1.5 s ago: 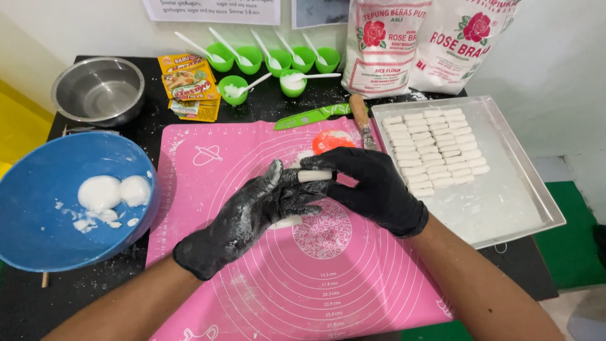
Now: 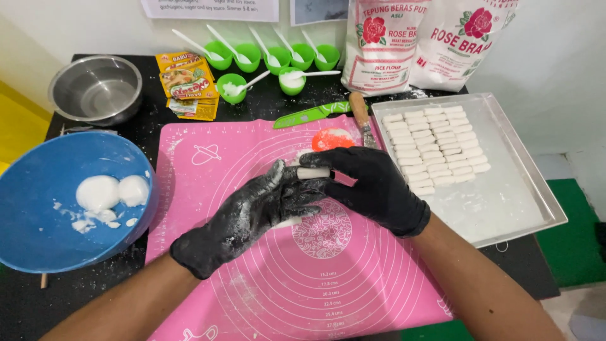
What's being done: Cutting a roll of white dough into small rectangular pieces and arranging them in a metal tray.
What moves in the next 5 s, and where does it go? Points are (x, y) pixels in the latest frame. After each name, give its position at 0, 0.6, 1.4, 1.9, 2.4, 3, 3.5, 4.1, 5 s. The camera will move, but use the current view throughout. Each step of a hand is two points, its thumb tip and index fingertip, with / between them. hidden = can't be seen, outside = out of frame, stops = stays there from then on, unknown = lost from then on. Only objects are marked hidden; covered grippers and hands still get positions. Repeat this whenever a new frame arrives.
small white dough piece: (313, 172) (313, 170) (434, 184) (427, 192) stops
left hand: (288, 164)/(323, 173) (285, 161)/(299, 144) (286, 160)/(300, 137) (309, 166)/(311, 149) (294, 157)/(294, 143) (297, 156)/(300, 144) (291, 159)/(297, 148) (292, 155)/(292, 144) (295, 155)/(296, 145)
right hand: (310, 186)/(311, 155) (315, 179)/(312, 162) (428, 194)/(430, 176) (428, 202)/(426, 182) (428, 204)/(421, 182) (424, 207)/(422, 185) (429, 204)/(425, 186) (430, 202)/(429, 185) (431, 202)/(432, 182)

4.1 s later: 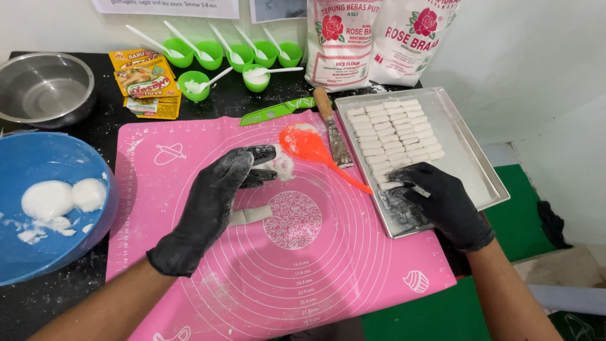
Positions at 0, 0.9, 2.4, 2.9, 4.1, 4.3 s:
metal scraper with wooden handle: (329, 120) (329, 120) (329, 120) (329, 120) (297, 110) (248, 141)
left hand: (260, 153)/(260, 143) (263, 153)/(264, 144) (257, 156)/(256, 146) (252, 156)/(255, 141) (235, 159)/(231, 144) (229, 159)/(224, 140)
right hand: (395, 193)/(393, 177) (396, 193)/(395, 174) (394, 198)/(388, 183) (387, 157)/(385, 146) (300, 121)/(305, 94) (257, 135)/(261, 112)

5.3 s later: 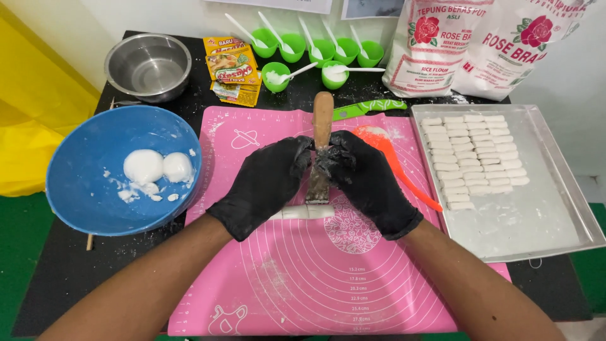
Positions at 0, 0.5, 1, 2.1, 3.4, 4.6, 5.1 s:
small white dough piece: (321, 211) (321, 211) (323, 216) (328, 233) (342, 172) (338, 152) (341, 150)
metal scraper with wooden handle: (321, 152) (319, 153) (319, 156) (317, 175) (374, 116) (407, 107) (400, 125)
left hand: (310, 157)/(309, 144) (308, 157)/(308, 144) (305, 160)/(305, 144) (302, 160)/(301, 145) (334, 160)/(347, 176) (326, 145)/(343, 151) (328, 146)/(349, 151)
right hand: (326, 163)/(327, 148) (320, 170)/(319, 148) (318, 172)/(319, 152) (321, 173)/(320, 177) (366, 128)/(378, 105) (413, 112)/(411, 100) (410, 125)/(406, 115)

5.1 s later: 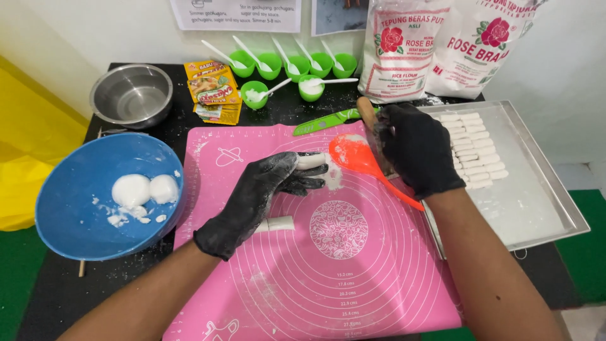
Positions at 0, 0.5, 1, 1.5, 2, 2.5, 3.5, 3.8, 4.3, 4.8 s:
left hand: (299, 158)/(321, 161) (289, 156)/(324, 159) (291, 161)/(320, 160) (292, 152)/(326, 160) (285, 165)/(317, 162) (289, 158)/(312, 153) (299, 159)/(294, 123) (298, 157)/(295, 127) (296, 155)/(301, 129) (296, 158)/(298, 130)
right hand: (383, 130)/(380, 121) (308, 172)/(312, 149) (320, 167)/(317, 148) (309, 173)/(309, 151) (308, 177)/(308, 157) (309, 165)/(309, 146) (308, 168)/(313, 150) (312, 169)/(313, 152) (306, 172)/(306, 153) (304, 172)/(306, 147)

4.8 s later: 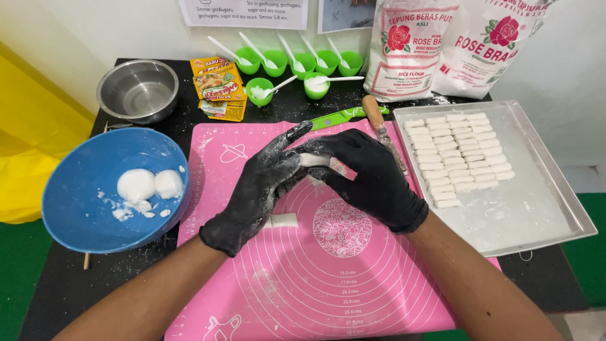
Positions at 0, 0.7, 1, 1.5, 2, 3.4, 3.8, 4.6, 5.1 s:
left hand: (302, 156)/(305, 128) (296, 150)/(325, 163) (287, 140)/(319, 152) (282, 140)/(310, 135) (283, 149)/(294, 136) (290, 143)/(302, 130) (293, 142)/(304, 126) (303, 158)/(304, 120) (296, 147)/(309, 127)
right hand: (310, 170)/(313, 145) (316, 172)/(316, 152) (315, 174)/(313, 157) (312, 173)/(313, 159) (309, 179)/(313, 152) (317, 170)/(312, 148) (315, 168)/(315, 144) (310, 179)/(314, 154) (307, 183)/(312, 157)

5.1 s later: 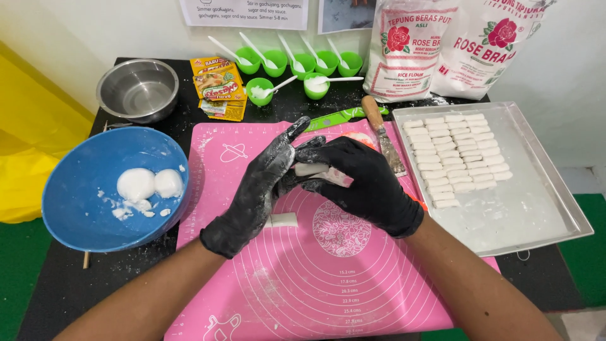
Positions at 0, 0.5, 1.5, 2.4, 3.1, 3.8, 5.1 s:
small white dough piece: (312, 169) (311, 175) (310, 177) (311, 176) (307, 172) (299, 167) (298, 166)
left hand: (295, 146)/(309, 127) (280, 154)/(294, 143) (295, 143)/(318, 130) (291, 147)/(317, 132) (282, 138)/(301, 127) (276, 137)/(296, 122) (276, 137)/(296, 122)
right hand: (307, 182)/(312, 156) (306, 186)/(312, 164) (299, 191)/(299, 167) (303, 189)/(304, 164) (307, 186)/(310, 161) (309, 175)/(309, 155) (306, 176)/(308, 152)

